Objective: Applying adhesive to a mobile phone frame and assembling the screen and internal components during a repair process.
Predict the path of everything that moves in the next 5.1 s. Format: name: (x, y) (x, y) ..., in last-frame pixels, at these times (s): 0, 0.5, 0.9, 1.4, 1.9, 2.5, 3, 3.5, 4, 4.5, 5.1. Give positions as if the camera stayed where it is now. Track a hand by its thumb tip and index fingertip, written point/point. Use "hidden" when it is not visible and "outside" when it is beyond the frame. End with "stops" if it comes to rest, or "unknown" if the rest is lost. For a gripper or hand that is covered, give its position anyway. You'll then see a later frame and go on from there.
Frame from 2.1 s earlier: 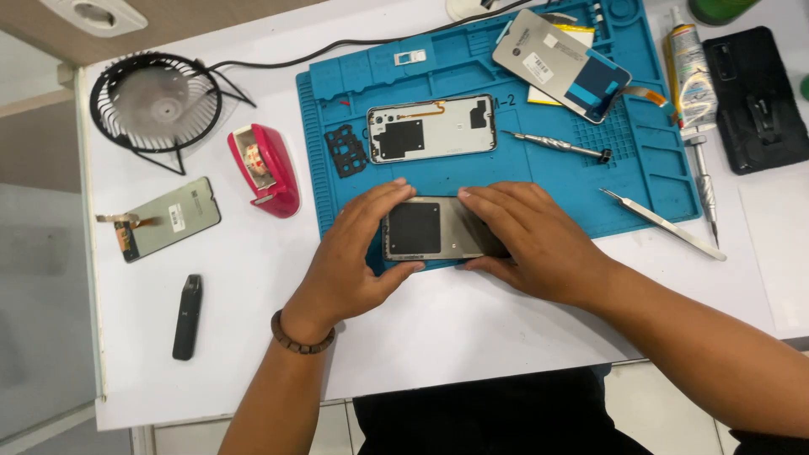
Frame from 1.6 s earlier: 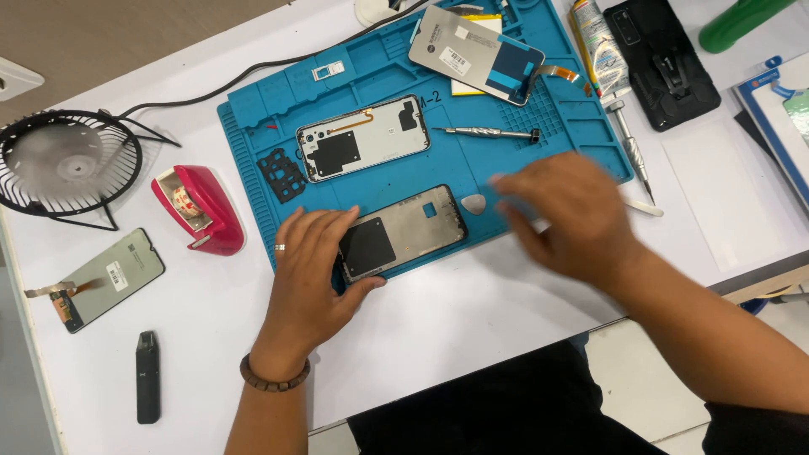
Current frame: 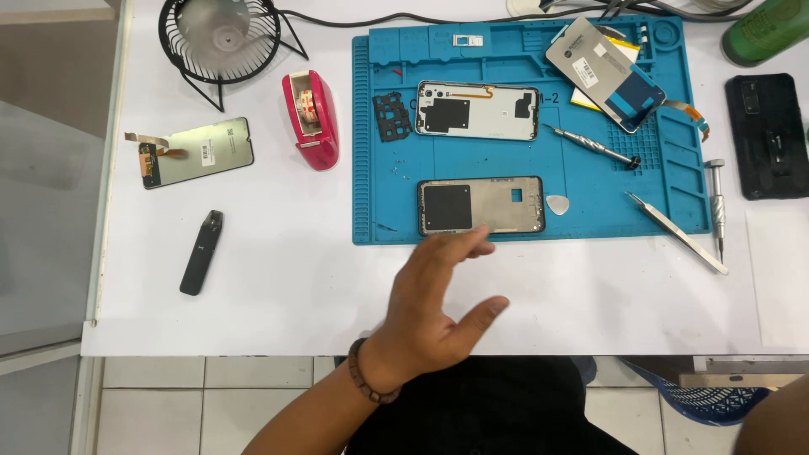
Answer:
yellow T-7000 glue tube: hidden hidden hidden (764, 289) (632, 284) (619, 296) (605, 283) (618, 275) (659, 263) outside outside
small white glue cap: hidden hidden hidden (801, 388) (528, 286) (514, 275) (503, 266) (501, 267) (516, 254) (403, 220) (437, 251)
left hand: (502, 299)/(484, 232) (487, 293)/(479, 240) (495, 289)/(494, 239) (519, 288)/(518, 236) (533, 295)/(533, 276) (508, 275)/(510, 287) (493, 260)/(499, 263) (503, 267)/(506, 261) (512, 250)/(510, 263) (405, 224)/(408, 219) (741, 310)/(738, 267)

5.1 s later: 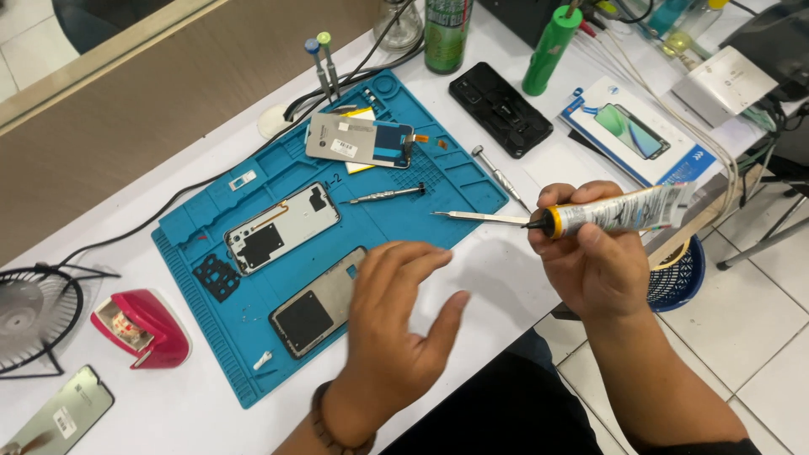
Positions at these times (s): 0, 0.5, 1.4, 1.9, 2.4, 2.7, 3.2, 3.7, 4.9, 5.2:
yellow T-7000 glue tube: (614, 212) (515, 257) (503, 205) (520, 213) (506, 208) (505, 207) (495, 210) (493, 234) (491, 210) (494, 208)
green rotary tool with metal rod: (551, 51) (551, 51) (608, 155) (602, 265) (581, 259) (586, 255) (591, 252) (584, 251) (590, 253) (584, 246)
left hand: (463, 293)/(449, 258) (483, 236)/(491, 219) (529, 207)/(510, 166) (536, 219)/(522, 183) (523, 213)/(506, 173) (520, 212)/(503, 173) (515, 210)/(507, 171) (501, 209)/(520, 199) (515, 210)/(500, 173) (516, 211)/(499, 173)
right hand: (584, 230)/(579, 199) (541, 246)/(538, 219) (632, 137)/(615, 81) (599, 274)/(586, 248) (583, 270)/(568, 237) (587, 268)/(578, 228) (595, 266)/(583, 219) (584, 267)/(577, 219) (591, 267)/(582, 218) (582, 259)/(575, 214)

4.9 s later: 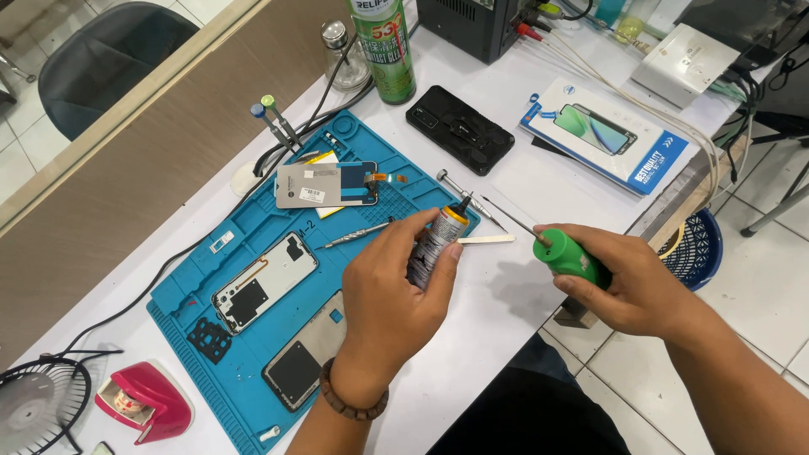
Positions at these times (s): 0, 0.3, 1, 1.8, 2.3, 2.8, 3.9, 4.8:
grey phone mid-frame with black pad: (315, 350) (315, 350) (315, 350) (315, 350) (315, 350) (315, 350) (312, 352) (369, 426)
yellow T-7000 glue tube: (434, 249) (435, 248) (427, 276) (427, 275) (419, 347) (348, 376) (475, 253) (357, 279)
green rotary tool with metal rod: (570, 259) (563, 252) (540, 279) (551, 101) (466, 65) hidden hidden (422, 144)
left hand: (455, 247)/(438, 211) (456, 248)/(435, 213) (416, 233)/(465, 220) (409, 248)/(436, 223) (394, 341)/(395, 303) (344, 406)/(319, 369) (290, 411)/(238, 368) (263, 390)/(321, 320)
right hand: (559, 281)/(544, 231) (551, 274)/(537, 228) (533, 308)/(520, 260) (540, 100)/(553, 70) (453, 62)/(467, 53) (458, 182)/(438, 174) (481, 229)/(461, 222) (368, 233)/(341, 257)

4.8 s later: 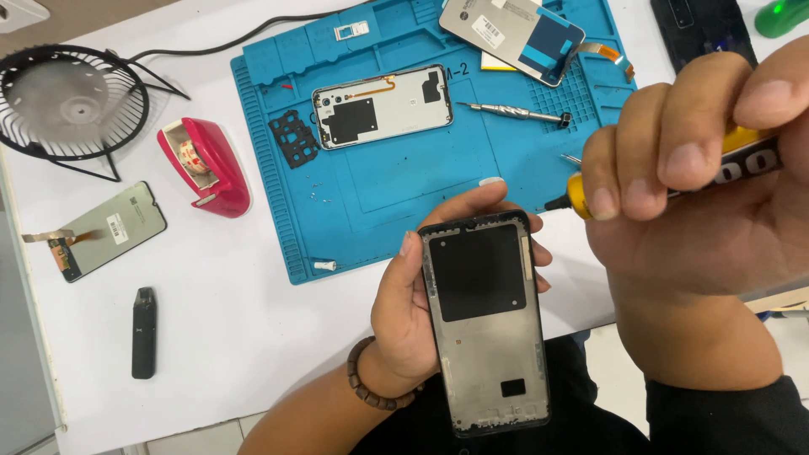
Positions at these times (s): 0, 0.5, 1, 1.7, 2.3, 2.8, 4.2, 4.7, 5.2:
grey phone mid-frame with black pad: (488, 325) (497, 323) (519, 348) (521, 358) (519, 351) (476, 300) (440, 238) stops
yellow T-7000 glue tube: (708, 171) (652, 201) (604, 243) (590, 259) (583, 255) (591, 269) (477, 196) (496, 212) (500, 201)
left hand: (415, 232)/(502, 189) (429, 245)/(517, 221) (445, 266)/(528, 240) (445, 278)/(525, 249) (441, 271)/(517, 240) (439, 242)/(445, 202) (411, 190)/(413, 167) stops
right hand: (795, 111)/(752, 125) (728, 189)/(753, 208) (698, 272)/(721, 287) (595, 319)/(691, 313) (583, 302)/(723, 315) (586, 264)/(538, 264) (468, 193)/(452, 173) (489, 206)/(474, 189) (491, 192)/(474, 176)

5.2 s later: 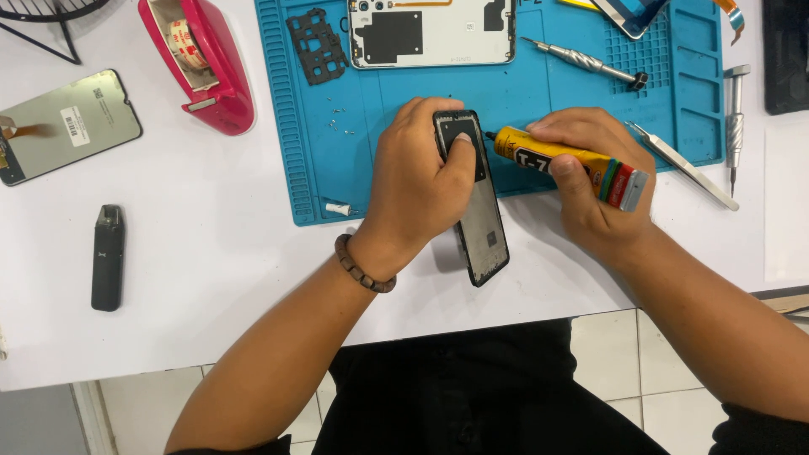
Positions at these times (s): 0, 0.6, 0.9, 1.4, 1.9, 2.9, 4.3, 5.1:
yellow T-7000 glue tube: (565, 164) (564, 163) (571, 163) (567, 163) (567, 169) (577, 202) (571, 218) (572, 258)
right hand: (561, 153)/(536, 131) (560, 150)/(534, 131) (565, 153)/(539, 132) (561, 153)/(535, 133) (559, 157)/(537, 139) (573, 192)/(549, 167) (572, 210)/(547, 187) (576, 263)/(557, 229)

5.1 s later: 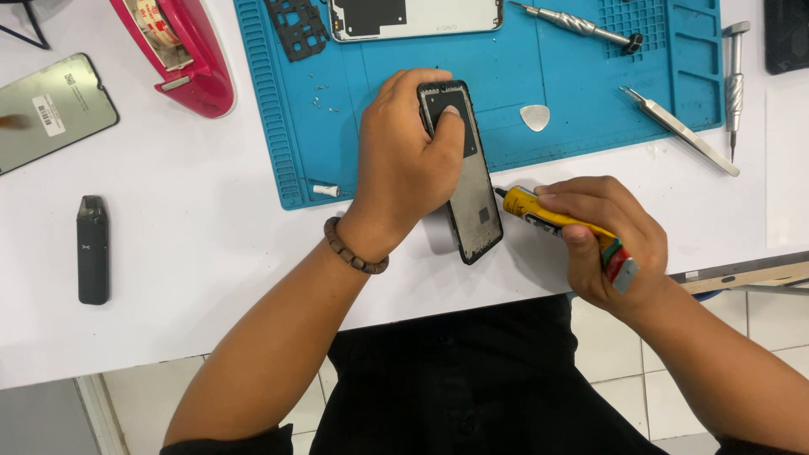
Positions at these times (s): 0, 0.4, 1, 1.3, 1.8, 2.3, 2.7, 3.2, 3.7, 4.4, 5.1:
grey phone mid-frame with black pad: (461, 172) (462, 172) (462, 172) (462, 173) (444, 159) (427, 146) (428, 163) (451, 160) stops
yellow T-7000 glue tube: (566, 227) (567, 247) (568, 268) (568, 275) (686, 242) (671, 151) (635, 134) (606, 132) (597, 129) (597, 131) (598, 160)
left hand: (445, 111)/(453, 85) (445, 112)/(451, 83) (445, 113)/(451, 84) (444, 115)/(449, 83) (419, 102)/(428, 64) (397, 161)/(323, 80) (421, 212)/(329, 96) (466, 224)/(398, 108) (469, 214)/(398, 106) stops
right hand: (570, 231)/(551, 198) (572, 254)/(555, 221) (571, 279)/(557, 246) (571, 286)/(556, 248) (711, 222)/(637, 214) (633, 141)/(626, 124) (602, 123)/(595, 107) (571, 122)/(568, 105) (560, 120)/(559, 101) (562, 128)/(556, 110) (583, 147)/(564, 131)

